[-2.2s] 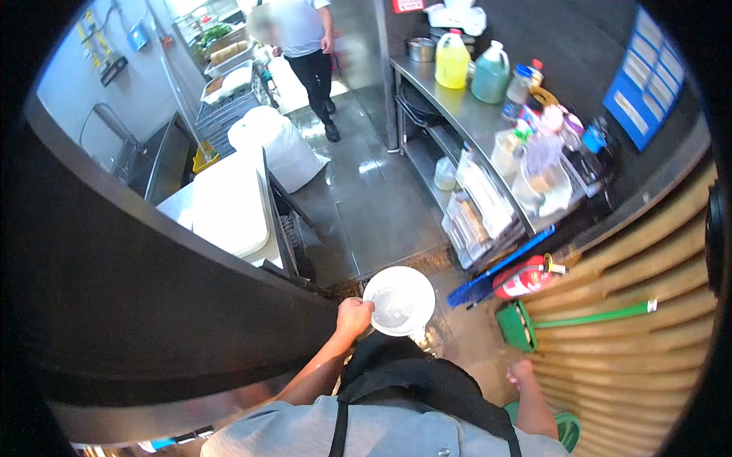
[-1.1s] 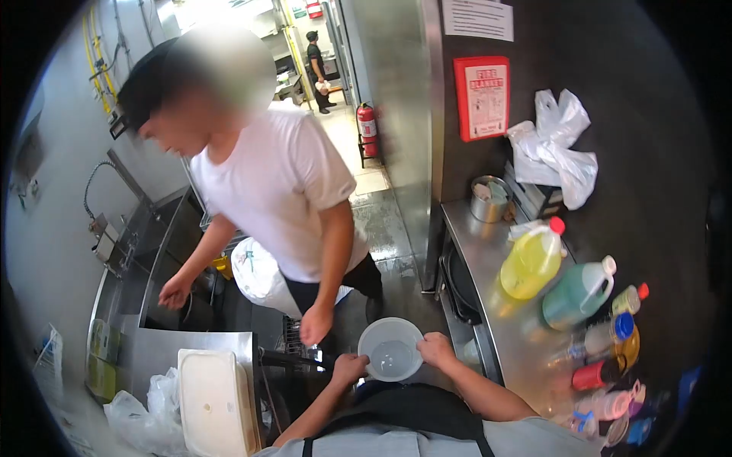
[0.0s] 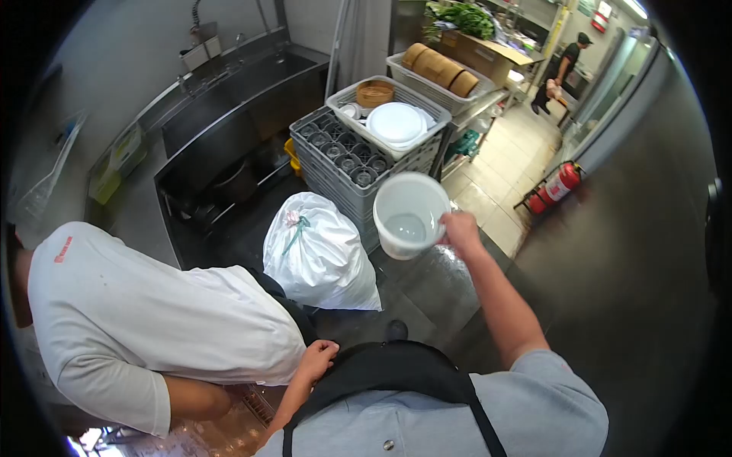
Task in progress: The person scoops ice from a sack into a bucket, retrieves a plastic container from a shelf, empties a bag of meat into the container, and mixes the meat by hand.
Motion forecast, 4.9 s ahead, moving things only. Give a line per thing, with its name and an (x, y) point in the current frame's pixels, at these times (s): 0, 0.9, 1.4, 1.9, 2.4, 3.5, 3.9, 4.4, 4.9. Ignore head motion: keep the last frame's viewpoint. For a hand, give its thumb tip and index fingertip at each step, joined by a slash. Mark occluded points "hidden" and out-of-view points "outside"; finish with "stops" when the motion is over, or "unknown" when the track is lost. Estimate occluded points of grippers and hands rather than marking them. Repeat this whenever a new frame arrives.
white plastic bucket: (411, 215) (360, 140) stops
green tie strip: (297, 234) (297, 234) (297, 234) (297, 234) (298, 229) (287, 219) (294, 232) (295, 222) (293, 229)
left hand: (336, 345)/(335, 346) (309, 289)/(315, 291) (286, 215)/(273, 217) (268, 204)/(275, 215) (266, 213)/(271, 212) (265, 209)/(271, 214) (270, 208)/(276, 218) (277, 217)/(284, 221) (273, 220)/(280, 224)
right hand: (442, 219)/(441, 226) (376, 132)/(381, 139) (386, 163)/(392, 179) (297, 207)/(302, 215) (278, 218)/(285, 229) (275, 198)/(277, 196) (287, 209)/(285, 214) (286, 221)/(284, 218) (288, 218)/(289, 218)

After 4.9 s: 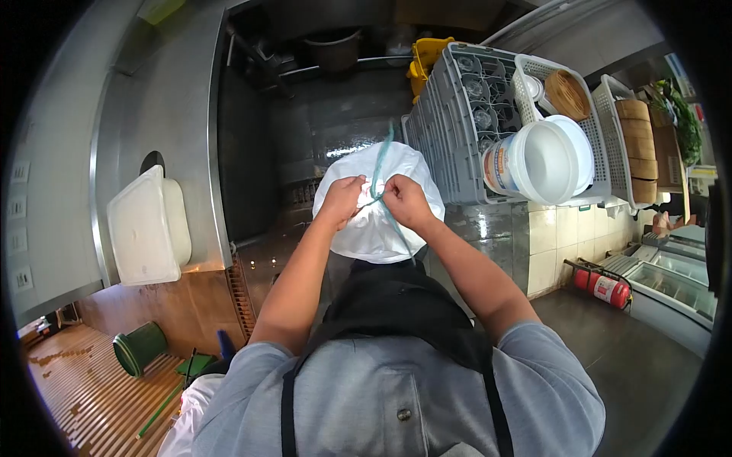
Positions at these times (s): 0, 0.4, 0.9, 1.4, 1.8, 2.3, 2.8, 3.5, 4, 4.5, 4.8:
white ice sack: (377, 202) (391, 200) (392, 202) (377, 219) (369, 208) (388, 207) (397, 209) (378, 205) stops
green tie strip: (380, 186) (378, 182) (364, 156) (346, 79) (383, 197) (611, 57) (586, 172) stops
left hand: (364, 178)/(370, 189) (372, 178)/(379, 187) (378, 207)/(364, 189) (375, 199)/(366, 182) (364, 181)/(371, 182) (362, 221)/(345, 186) (361, 207)/(354, 193) (353, 225)/(356, 198) (372, 235)/(371, 223) (363, 214)/(354, 206) (338, 226)/(339, 222)
right hand: (387, 194)/(388, 193) (390, 176)/(394, 177) (370, 148)/(365, 154) (352, 114)/(379, 160) (397, 208)/(398, 203) (599, 72)/(599, 78) (609, 126)/(616, 116) (421, 207)/(411, 196) (399, 226)/(398, 220) (392, 234)/(387, 235) (432, 188)/(432, 182)

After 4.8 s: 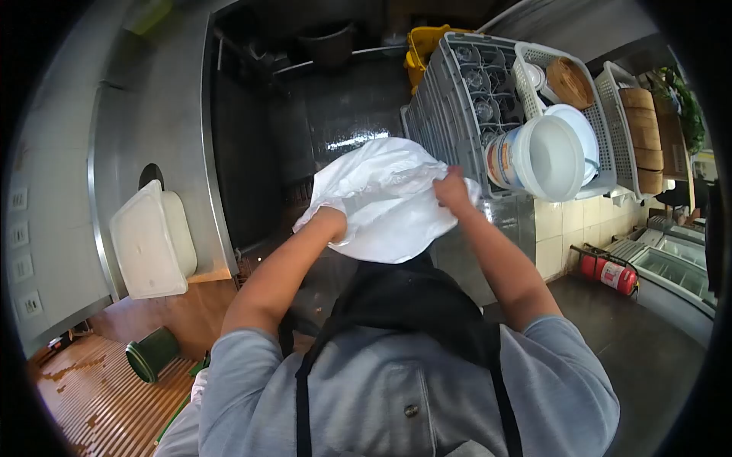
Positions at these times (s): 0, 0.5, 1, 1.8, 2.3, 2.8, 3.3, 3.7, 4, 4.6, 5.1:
white ice sack: (383, 200) (387, 198) (392, 196) (426, 197) (426, 197) (396, 201) (389, 197) stops
left hand: (341, 228)/(343, 224) (370, 176)/(362, 167) (401, 186)/(387, 169) (409, 174)/(419, 158) (573, 137)/(570, 137) (410, 196)/(410, 197) (375, 183)/(367, 174) (400, 181)/(370, 174) (386, 180)/(377, 178) (450, 174)/(451, 160) (544, 145)/(546, 136)
right hand: (435, 185)/(435, 178) (406, 169)/(404, 165) (411, 182)/(416, 173) (420, 170)/(419, 159) (581, 146)/(568, 136) (470, 199)/(459, 191) (402, 184)/(406, 171) (394, 189)/(392, 190) (393, 177)/(399, 174) (460, 179)/(457, 164) (590, 161)/(588, 147)

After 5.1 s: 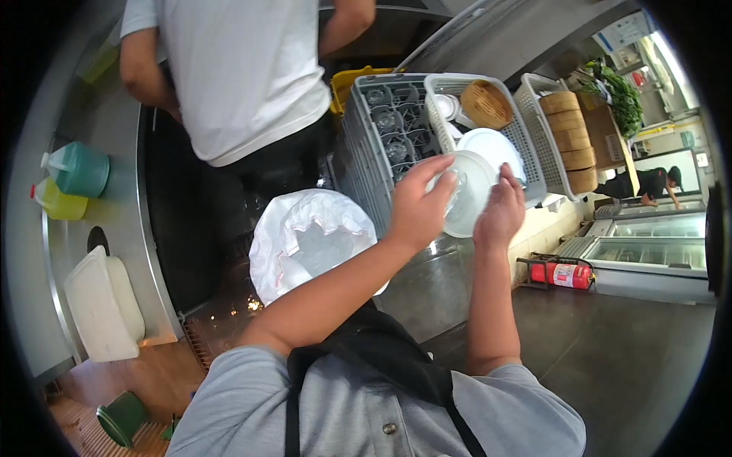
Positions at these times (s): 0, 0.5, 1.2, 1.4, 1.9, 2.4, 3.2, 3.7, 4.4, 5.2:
left hand: (442, 180)/(446, 170) (294, 235)/(287, 227) (311, 245)/(302, 240) (305, 242)/(298, 240) (329, 243)/(331, 231) (450, 201)/(454, 195) (303, 257)/(296, 243) (316, 247)/(301, 245) (307, 245)/(313, 244) (458, 182)/(457, 161)
right hand: (501, 183)/(497, 169) (310, 234)/(318, 215) (307, 248)/(307, 226) (309, 232)/(314, 224) (335, 245)/(335, 237) (485, 187)/(483, 179) (334, 252)/(339, 245) (323, 242)/(330, 239) (316, 250)/(320, 243) (502, 203)/(511, 191)

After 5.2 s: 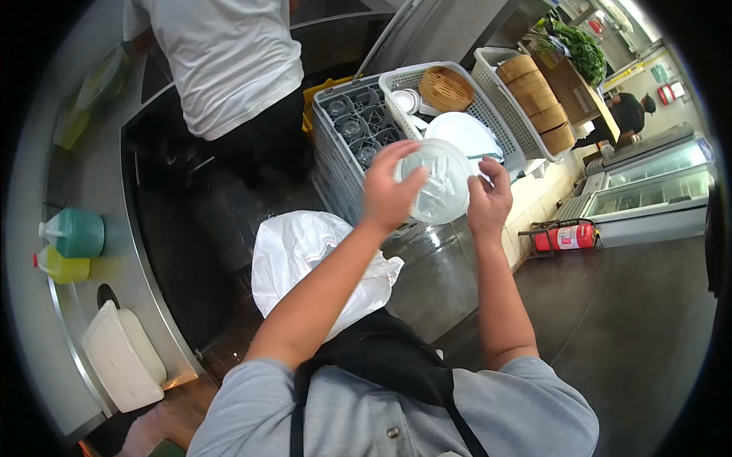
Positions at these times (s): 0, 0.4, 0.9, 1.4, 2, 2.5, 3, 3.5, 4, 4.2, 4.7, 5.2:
white plastic bucket: (437, 183) (437, 183) (437, 183) (437, 183) (430, 183) (428, 177) (521, 258) (565, 279) (593, 266) (598, 244) (608, 189) (618, 170)
left hand: (418, 170)/(414, 151) (327, 279)/(323, 275) (307, 276)/(302, 275) (310, 273)/(316, 268) (390, 217)/(385, 198) (377, 311)/(374, 303) (488, 292)/(477, 282) (554, 218)/(547, 215) (620, 202)/(615, 201) (618, 188)/(612, 188) (619, 140)/(615, 140) (622, 137)/(619, 138)
right hand: (471, 180)/(478, 166) (363, 277)/(360, 277) (308, 269)/(312, 259) (309, 281)/(313, 267) (467, 197)/(483, 202) (488, 205)/(485, 208) (557, 281)/(551, 283) (575, 292)/(573, 292) (601, 273)/(599, 272) (606, 250)/(605, 250) (617, 194)/(616, 194) (625, 174)/(623, 174)

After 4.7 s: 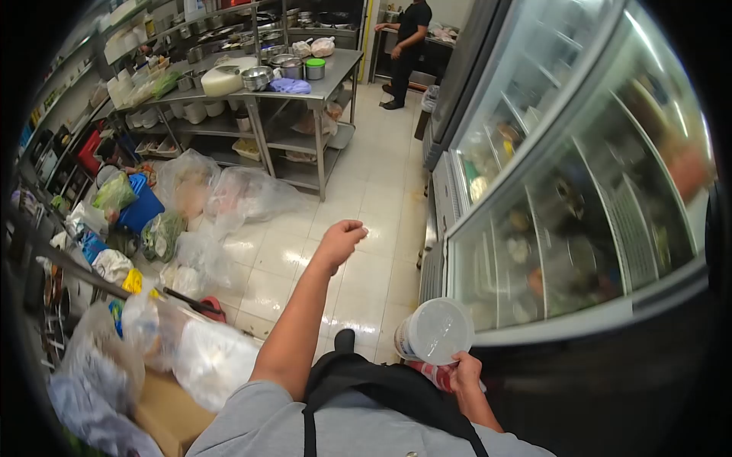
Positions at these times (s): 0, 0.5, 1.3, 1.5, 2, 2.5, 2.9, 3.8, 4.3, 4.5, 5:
white plastic bucket: (436, 332) (448, 209) (428, 99) (428, 88) (411, 68) (393, 47) (362, 39) (282, 39) (288, 35) (288, 35) hidden
left hand: (368, 230)/(365, 227) (400, 138)/(397, 142) (375, 61)/(373, 64) (382, 49)/(384, 53) (369, 46)/(368, 51) (355, 31)/(351, 34) (357, 36)/(352, 40) (406, 74)/(408, 79) (396, 104)/(398, 112) (360, 97)/(356, 106) (426, 188)/(427, 188)
right hand: (456, 354)/(453, 351) (465, 211)/(463, 213) (438, 92)/(437, 94) (435, 81)/(434, 82) (419, 62)/(419, 63) (399, 42)/(399, 44) (369, 32)/(370, 32) (288, 28)/(285, 32) (310, 20)/(305, 18) (309, 26)/(302, 22) (321, 104)/(316, 106)

